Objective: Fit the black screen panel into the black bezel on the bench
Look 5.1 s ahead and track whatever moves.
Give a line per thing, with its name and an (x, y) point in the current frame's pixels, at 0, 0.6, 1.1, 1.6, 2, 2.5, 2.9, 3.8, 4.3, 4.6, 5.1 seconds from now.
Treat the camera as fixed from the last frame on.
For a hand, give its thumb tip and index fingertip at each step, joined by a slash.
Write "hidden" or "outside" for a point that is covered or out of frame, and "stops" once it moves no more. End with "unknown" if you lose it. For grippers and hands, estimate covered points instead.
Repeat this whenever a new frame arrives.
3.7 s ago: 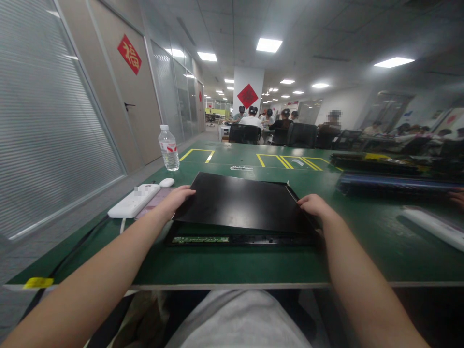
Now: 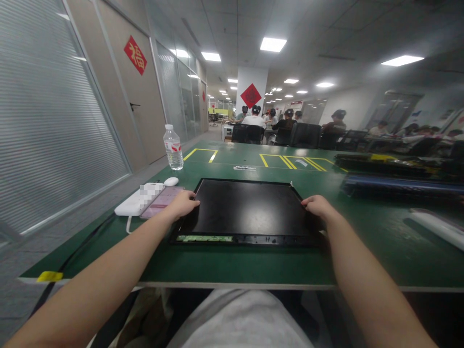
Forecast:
left hand: (199, 202)/(199, 202) (198, 203)/(198, 204) (200, 203)/(199, 200) (209, 221)/(215, 203) (205, 234)/(220, 209) (207, 235)/(222, 211) (208, 234)/(223, 211) (190, 205)/(199, 203) (189, 202)/(198, 198) (191, 203)/(200, 199) (208, 196)/(200, 194)
right hand: (307, 210)/(299, 206) (307, 210)/(299, 206) (307, 210)/(299, 207) (299, 203)/(291, 195) (298, 210)/(286, 202) (297, 210)/(286, 203) (297, 210)/(286, 204) (307, 209)/(299, 206) stops

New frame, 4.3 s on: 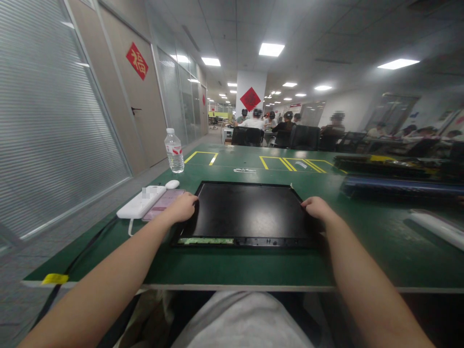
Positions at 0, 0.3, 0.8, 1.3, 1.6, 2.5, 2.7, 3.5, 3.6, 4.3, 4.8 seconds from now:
left hand: (190, 205)/(199, 201) (192, 205)/(200, 201) (209, 198)/(201, 197) (210, 199)/(202, 196) (209, 198)/(203, 196) (195, 206)/(202, 200) (192, 208)/(202, 197) (198, 193)/(198, 185) (201, 191)/(200, 185) (203, 202)/(203, 193) (204, 201)/(202, 194)

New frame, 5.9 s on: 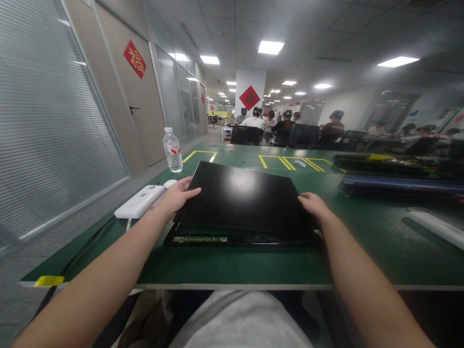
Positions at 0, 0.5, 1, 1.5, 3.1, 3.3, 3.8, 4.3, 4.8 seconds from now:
black screen panel: (243, 196) (246, 188) (261, 191) hidden (315, 187) (314, 187) (311, 182) (289, 177) (258, 188)
left hand: (205, 191)/(201, 179) (197, 182)/(193, 171) (198, 183)/(198, 177) (208, 211)/(206, 202) (207, 211)/(204, 201) (208, 210)/(205, 202) (207, 208)/(206, 201) (199, 186)/(200, 186) (195, 184)/(196, 186)
right hand: (298, 198)/(298, 198) (301, 185)/(298, 186) (315, 179)/(307, 182) unknown

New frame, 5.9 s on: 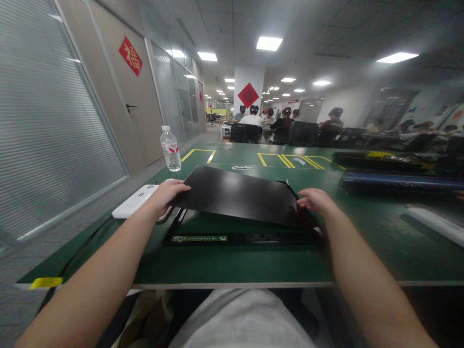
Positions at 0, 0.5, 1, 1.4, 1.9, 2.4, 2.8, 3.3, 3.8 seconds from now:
black screen panel: (239, 194) (241, 197) (243, 199) (243, 199) (243, 200) (243, 202) stops
left hand: (193, 189)/(190, 186) (196, 193)/(194, 193) (199, 194)/(198, 192) (194, 194)/(195, 192) (195, 196)/(195, 197) (195, 198)/(191, 201) (195, 196)/(193, 197) (195, 194)/(194, 194) (195, 197)/(193, 198)

